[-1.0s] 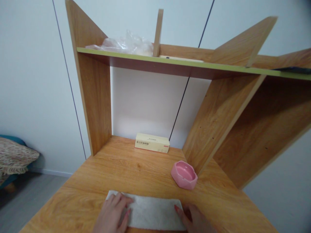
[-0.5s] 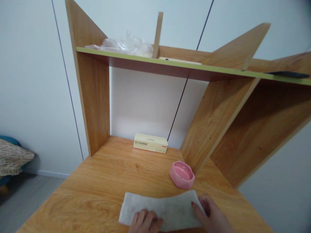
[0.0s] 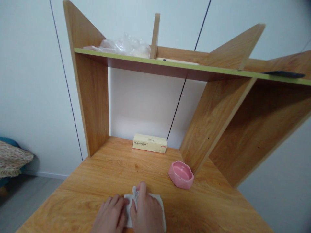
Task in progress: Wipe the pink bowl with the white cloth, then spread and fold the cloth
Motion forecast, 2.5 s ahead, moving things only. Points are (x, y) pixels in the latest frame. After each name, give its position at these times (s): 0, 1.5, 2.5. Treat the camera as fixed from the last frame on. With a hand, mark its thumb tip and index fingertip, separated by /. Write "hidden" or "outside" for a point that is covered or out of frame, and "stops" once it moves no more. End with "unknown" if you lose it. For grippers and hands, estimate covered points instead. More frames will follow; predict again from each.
white cloth: (145, 209) (186, 200) (182, 200)
left hand: (119, 210)/(125, 206) (141, 178)/(139, 182) (142, 181)/(138, 188)
right hand: (140, 205)/(135, 194) (195, 185)/(196, 189) (180, 177)/(177, 179)

